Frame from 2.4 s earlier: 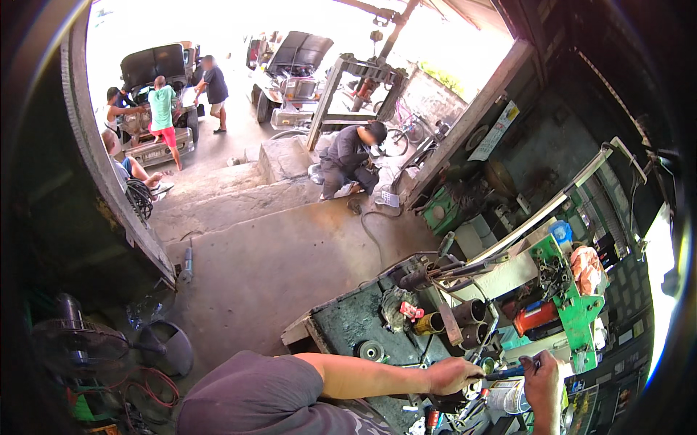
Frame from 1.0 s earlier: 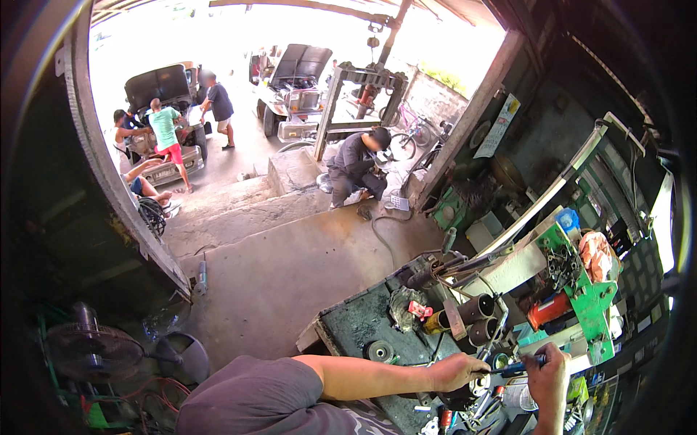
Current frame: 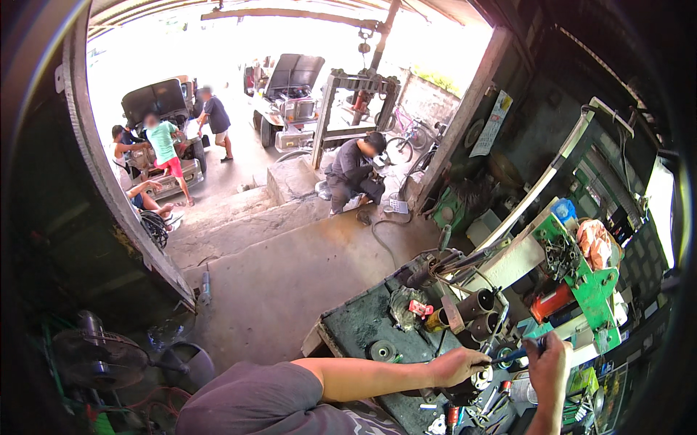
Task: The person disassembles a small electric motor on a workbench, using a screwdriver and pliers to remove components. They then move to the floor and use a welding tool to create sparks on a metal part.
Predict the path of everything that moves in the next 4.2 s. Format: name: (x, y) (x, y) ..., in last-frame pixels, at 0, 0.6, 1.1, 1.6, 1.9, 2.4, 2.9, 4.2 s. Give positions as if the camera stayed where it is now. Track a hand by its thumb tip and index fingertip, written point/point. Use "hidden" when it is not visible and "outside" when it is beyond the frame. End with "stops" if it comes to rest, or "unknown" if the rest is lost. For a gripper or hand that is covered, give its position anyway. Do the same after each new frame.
blue-handled screwdriver: (516, 355) (520, 357) (516, 356) (517, 353) (516, 352) (519, 352) (540, 347) (544, 363)
left hand: (482, 370)/(489, 361) (482, 371)/(490, 361) (477, 377)/(488, 360) (465, 397)/(485, 358) (460, 396)/(481, 362) (461, 401)/(477, 367) (461, 400)/(474, 371) (483, 383)/(490, 377)
right hand: (525, 353)/(539, 350) (519, 362)/(532, 345) (527, 346)/(537, 343) (537, 334)/(536, 320) (543, 346)/(527, 353) (542, 350)/(520, 364) (537, 344)/(520, 358) (530, 352)/(554, 345)

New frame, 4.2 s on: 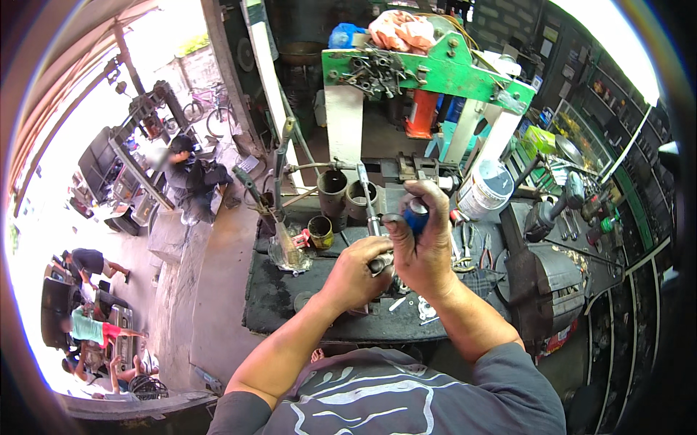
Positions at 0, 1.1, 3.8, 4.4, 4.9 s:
starter motor: (377, 268) (400, 257) (399, 286) (391, 285) (380, 280)
blue-handled screwdriver: (414, 215) (410, 235) (397, 237) (386, 227) (412, 205)
left hand: (392, 268)/(395, 255) (412, 249)/(413, 238) (407, 279)/(406, 264) (404, 282)/(405, 263) (395, 286)/(401, 262)
right hand: (376, 221)/(407, 183) (424, 222)/(443, 197) (441, 212)/(437, 237) (428, 216)/(424, 239) (415, 222)/(412, 239)

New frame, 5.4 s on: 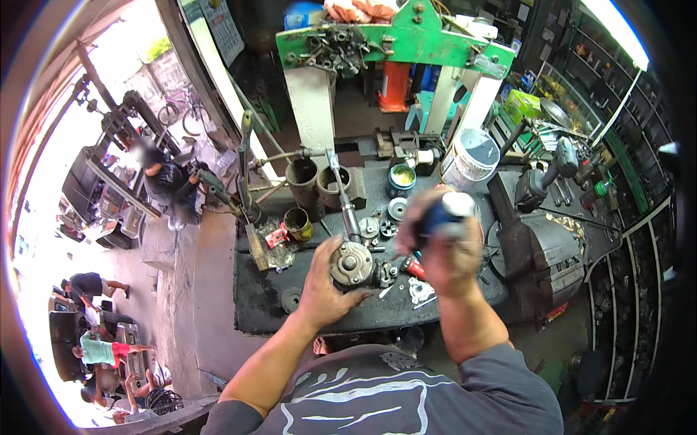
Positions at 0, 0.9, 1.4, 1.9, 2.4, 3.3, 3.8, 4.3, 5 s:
starter motor: (355, 266) (362, 281) (365, 281) (373, 274) (353, 273) (333, 265) (367, 291) (361, 281) (370, 283)
blue-handled screwdriver: (438, 217) (425, 249) stops
left hand: (366, 290)/(337, 242) (359, 289)/(375, 264) (370, 288)/(377, 265) (369, 286)/(374, 261) (356, 290)/(365, 259) (344, 292)/(339, 259) (358, 301)/(354, 272) (352, 296)/(358, 254) (360, 299)/(363, 258)
right hand: (436, 231)/(406, 213) (376, 279)/(362, 293) (378, 277)/(368, 288) (373, 298)/(390, 256) (356, 293)/(366, 260) (355, 297)/(372, 265) (358, 312)/(345, 309) (354, 317)/(352, 315) (383, 300)/(376, 302)

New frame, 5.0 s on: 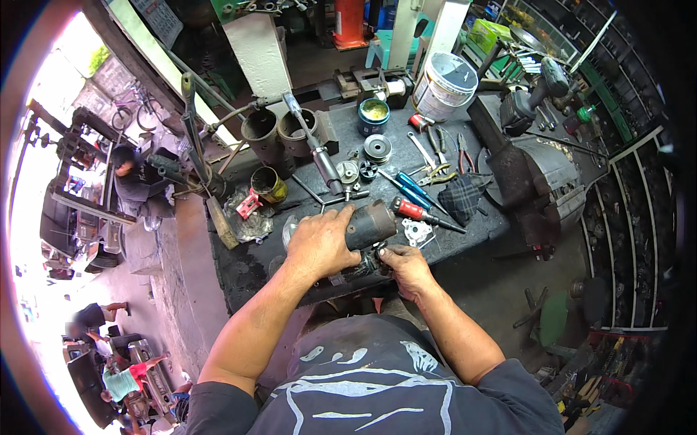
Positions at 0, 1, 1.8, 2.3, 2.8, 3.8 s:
right hand: (379, 250)/(372, 253) (376, 255)/(372, 255) (392, 258)/(393, 249) (385, 263)/(389, 256) (388, 265)/(393, 262) (384, 269)/(390, 270)

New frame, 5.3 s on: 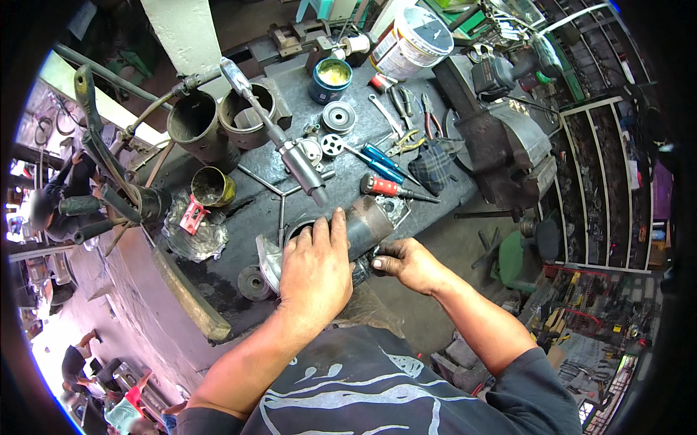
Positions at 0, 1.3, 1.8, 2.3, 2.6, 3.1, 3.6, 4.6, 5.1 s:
starter motor: (354, 234) (310, 253) (317, 224) (347, 240) (356, 238) (359, 238) (356, 237) (358, 224) (349, 219)
dark plaid rag: (433, 165) (433, 165) (433, 165) (433, 165) (442, 157) (429, 156) (431, 101) (447, 124) (458, 142)
silver combination wrench: (386, 114) (386, 114) (386, 114) (386, 114) (386, 114) (386, 114) (386, 114) (459, 137) (402, 216)
left hand: (345, 269)/(334, 213) (335, 269)/(291, 234) (342, 245)/(307, 215) (358, 268)/(363, 224) (357, 259)/(363, 217) (353, 259)/(359, 220) (354, 260)/(354, 214) (365, 234)/(359, 205) (363, 236)/(361, 203)
right hand: (372, 263)/(371, 262) (359, 262)/(359, 224) (364, 242)/(363, 203) (362, 247)/(356, 203) (410, 172)/(405, 160) (424, 172)/(430, 152) (410, 111)/(406, 103) (461, 123)/(449, 121) (421, 220)/(432, 219)

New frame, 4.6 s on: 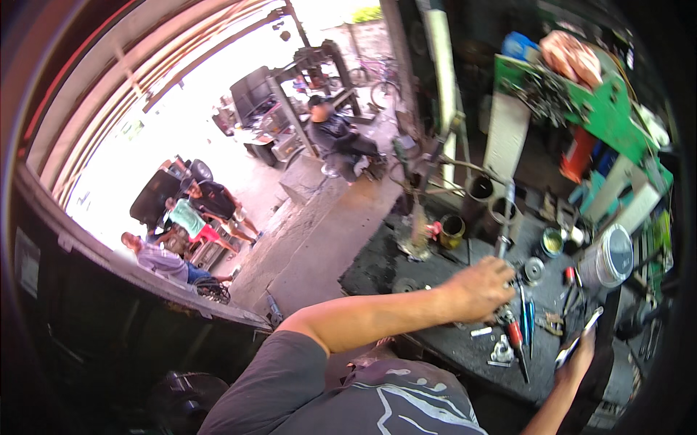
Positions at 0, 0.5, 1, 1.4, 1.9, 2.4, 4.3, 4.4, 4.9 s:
silver combination wrench: (579, 336) (513, 321) (504, 322) (508, 324) (522, 308) (508, 286) stops
right hand: (588, 330)/(584, 324) (518, 334)/(522, 347) (497, 333)/(491, 341) (506, 329)/(510, 342) (529, 312)/(536, 312) (512, 301)/(520, 299) (508, 304)/(515, 297) stops

